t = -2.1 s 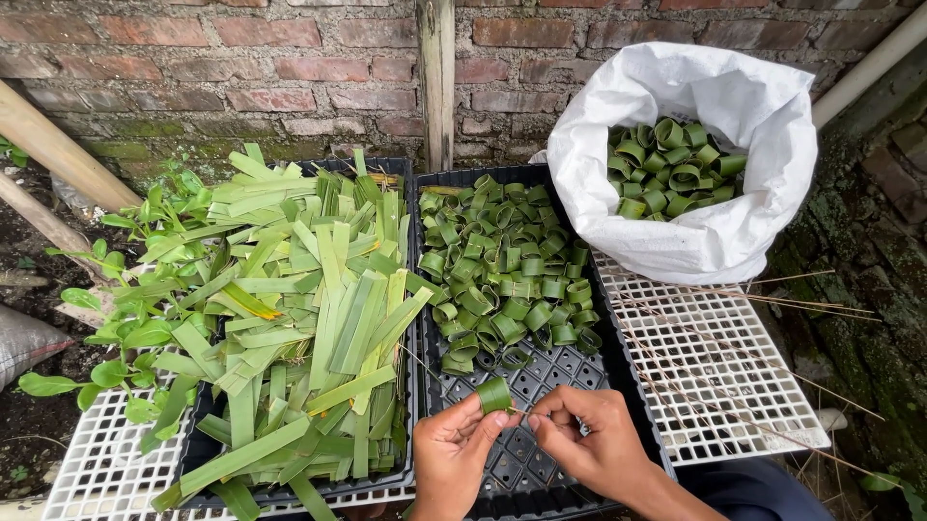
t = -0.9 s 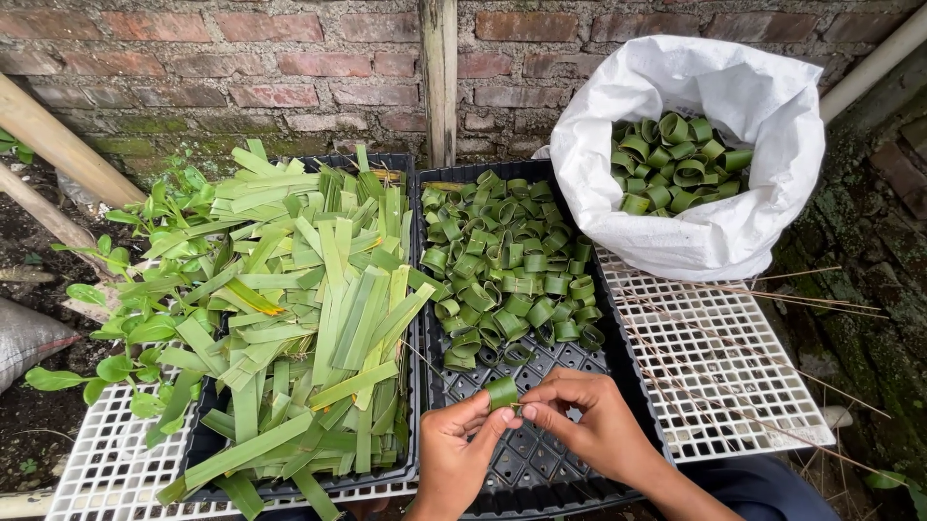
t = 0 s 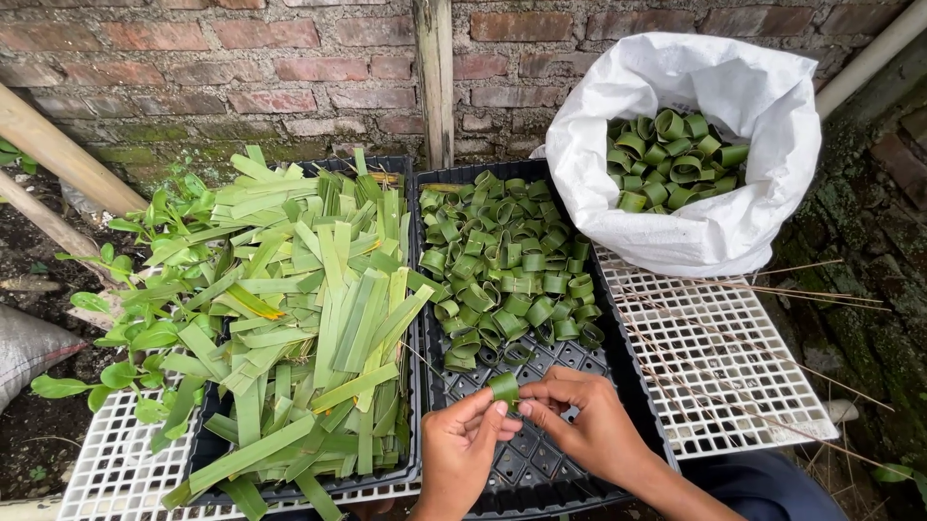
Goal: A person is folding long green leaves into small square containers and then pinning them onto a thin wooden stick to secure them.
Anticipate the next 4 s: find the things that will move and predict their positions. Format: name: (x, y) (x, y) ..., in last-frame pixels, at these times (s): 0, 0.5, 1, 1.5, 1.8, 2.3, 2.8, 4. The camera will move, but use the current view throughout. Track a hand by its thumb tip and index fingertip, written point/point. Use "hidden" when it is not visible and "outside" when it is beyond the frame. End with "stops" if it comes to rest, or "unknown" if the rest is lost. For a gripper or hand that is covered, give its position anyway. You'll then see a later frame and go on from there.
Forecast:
left hand: (503, 409)/(501, 381) (501, 407)/(509, 385) (499, 405)/(500, 387) (500, 407)/(502, 390) (501, 409)/(504, 392) (497, 408)/(499, 393) (498, 406)/(501, 393) (511, 416)/(521, 409)
right hand: (520, 408)/(513, 396) (514, 408)/(507, 395) (521, 407)/(518, 402) (517, 411)/(505, 397) (516, 411)/(511, 403) (517, 409)/(515, 404) (517, 407)/(518, 408) (521, 416)/(516, 418)

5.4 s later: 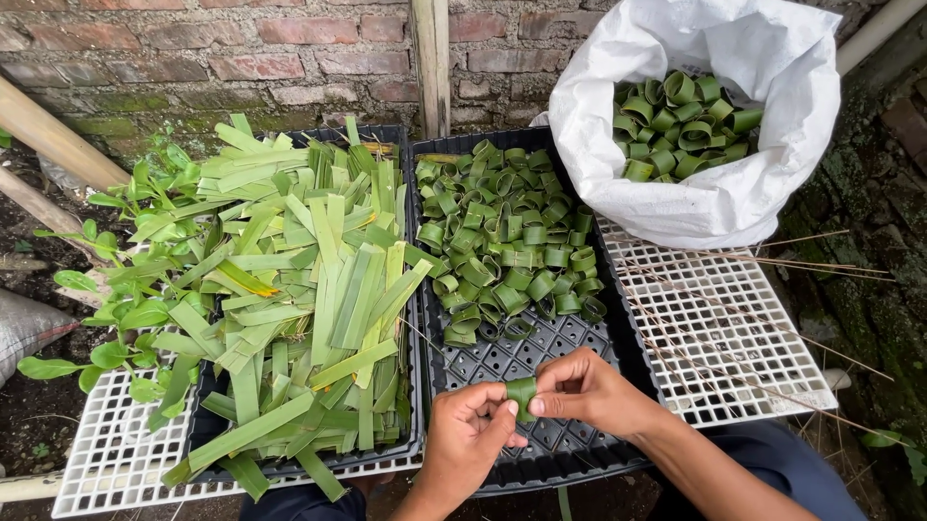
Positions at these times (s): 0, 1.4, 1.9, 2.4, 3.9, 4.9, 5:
green leaf ring: (521, 395) (510, 378) (505, 370) (506, 368) hidden hidden hidden
green leaf strip: (350, 295) (350, 295) (350, 295) (350, 295) (359, 277) (310, 306) (315, 310)
left hand: (519, 408)/(527, 404) (506, 390)/(515, 382) (507, 385)/(507, 386) (511, 386)/(517, 369) (376, 310)/(357, 299) (312, 320)/(311, 307) (317, 324)/(304, 304)
right hand: (528, 409)/(530, 415) (520, 388)/(516, 391) (521, 384)/(518, 380) (524, 382)/(521, 382) (527, 386)/(519, 385) (552, 378)/(555, 379) (554, 387)/(555, 388)

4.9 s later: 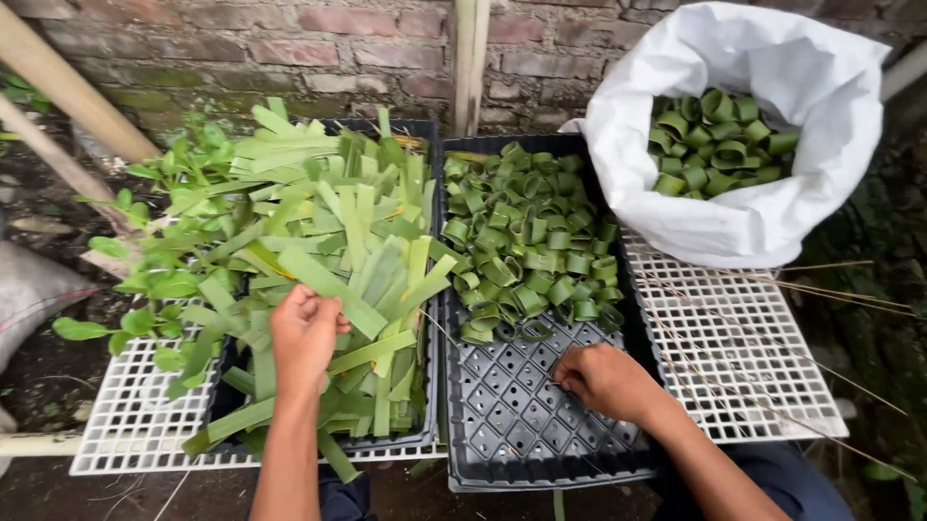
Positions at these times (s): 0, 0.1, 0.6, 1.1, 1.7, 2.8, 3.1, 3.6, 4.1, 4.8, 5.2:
green leaf strip: (333, 292) (338, 296) (492, 351) (500, 371) (516, 369) (534, 359) (528, 362) (526, 366) (525, 365) (528, 360) (518, 361)
left hand: (334, 306)/(332, 294) (338, 310)/(327, 291) (484, 350)/(493, 355) (488, 351)/(488, 360) (494, 361)/(508, 342) (508, 372)/(514, 365) (519, 375)/(525, 380) (514, 376)/(521, 381) (516, 375)/(521, 377) (520, 378)/(522, 377) (510, 367)/(513, 376)
right hand: (563, 383)/(565, 385) (563, 392)/(564, 393) (516, 401)/(515, 365) (531, 399)/(508, 392) (521, 385)/(526, 401) (536, 375)/(530, 387) (532, 378)/(524, 389) (527, 386)/(515, 385) (527, 387)/(516, 386) (527, 382)/(518, 384) (522, 380)/(517, 376)

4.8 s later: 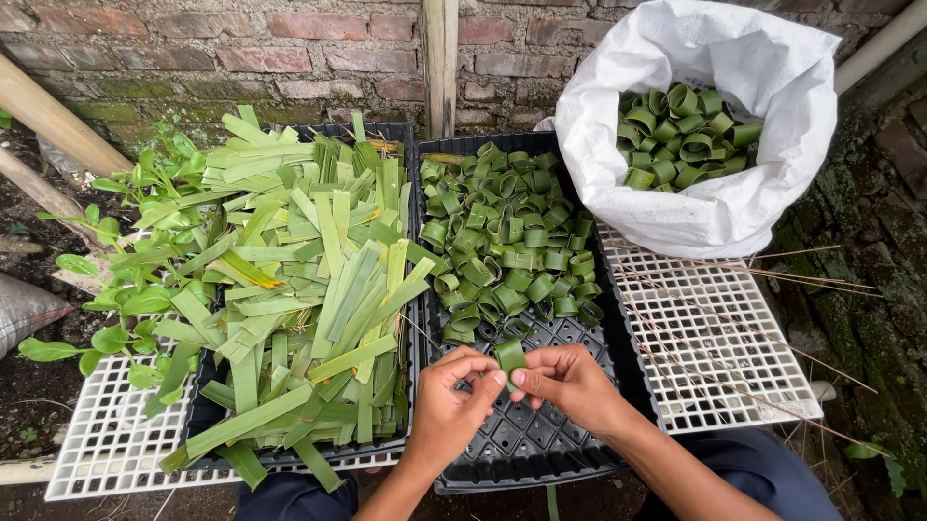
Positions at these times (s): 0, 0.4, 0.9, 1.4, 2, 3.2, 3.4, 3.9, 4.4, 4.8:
green leaf strip: (510, 357) (501, 359) (501, 351) (504, 352) (470, 350) (500, 376) (500, 374) stops
left hand: (504, 376)/(507, 374) (494, 365)/(498, 374) (511, 372)/(507, 357) (512, 369)/(516, 356) (479, 367)/(485, 355) (501, 390)/(506, 382) (499, 390)/(505, 383) (504, 385)/(506, 368) stops
right hand: (511, 379)/(503, 381) (506, 378)/(502, 374) (503, 371)/(498, 368) (512, 372)/(510, 371) (534, 391)/(545, 400) (515, 393)/(515, 398) (512, 393)/(508, 386) (517, 382)/(514, 378) (517, 385)/(508, 379) (516, 384)/(506, 376)

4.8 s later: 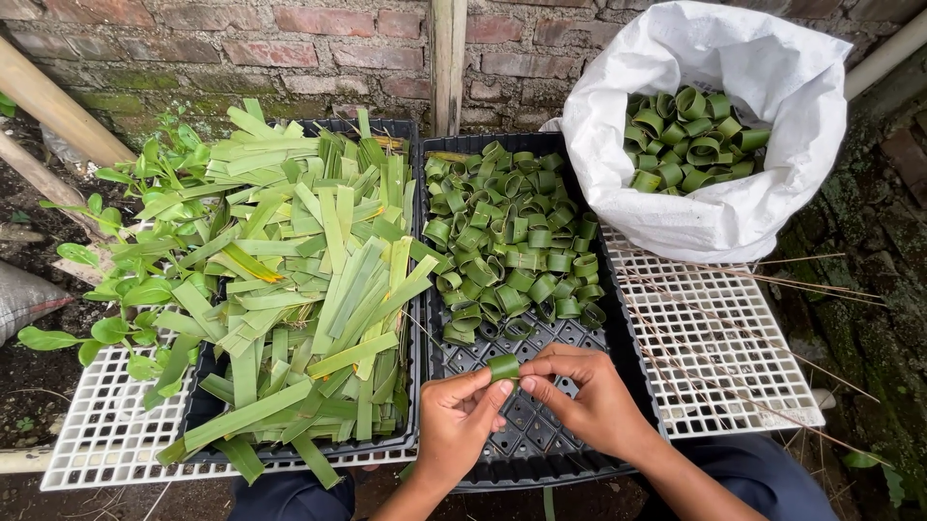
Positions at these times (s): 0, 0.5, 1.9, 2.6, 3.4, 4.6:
green leaf strip: (503, 368) (503, 370) (510, 385) (511, 375) (506, 369) (502, 371)
left hand: (510, 389)/(508, 365) (511, 390)/(510, 365) (507, 393)/(511, 396) (507, 385)/(516, 390) (506, 385)/(512, 376) (503, 383)/(512, 376)
right hand: (519, 385)/(510, 376) (519, 385)/(507, 378) (516, 394)/(513, 397) (523, 383)/(524, 385) (519, 382)/(520, 380) (531, 370)/(530, 386)

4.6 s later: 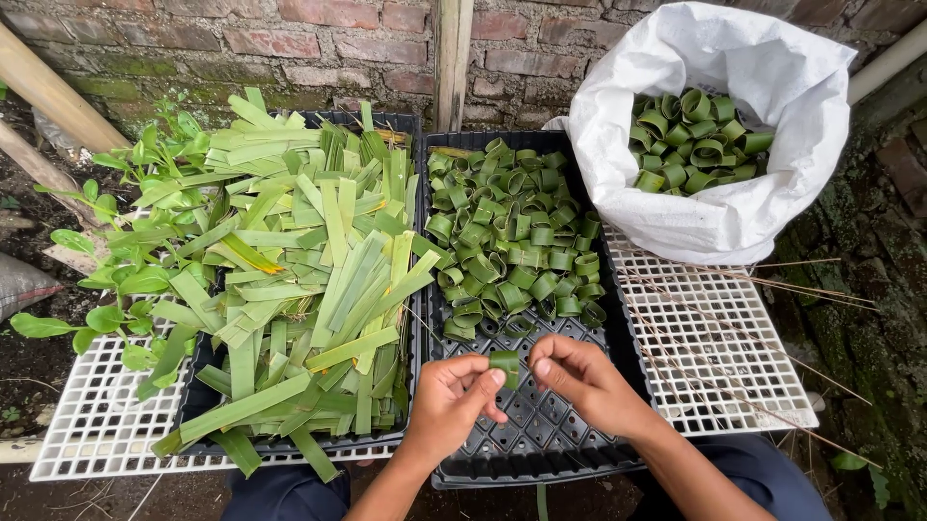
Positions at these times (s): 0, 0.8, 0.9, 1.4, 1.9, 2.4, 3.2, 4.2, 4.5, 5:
long thin wooden stick: hidden hidden hidden hidden hidden hidden hidden (764, 276) (851, 308) (699, 320)
left hand: (506, 378)/(514, 371) (517, 386)/(521, 362) (513, 380)/(516, 359) (507, 377)/(513, 363) (508, 398)/(510, 389) (439, 335)/(450, 327) (380, 314)/(379, 316) (382, 319)/(383, 314) (377, 317)/(378, 311) (486, 346)/(487, 312)
right hand: (534, 366)/(533, 381) (519, 365)/(523, 378) (517, 364)/(521, 377) (516, 369)/(516, 381) (515, 394)/(526, 401) (542, 361)/(534, 345) (689, 313)/(681, 306) (666, 279)/(664, 275) (748, 278)/(738, 283) (645, 322)/(638, 315)

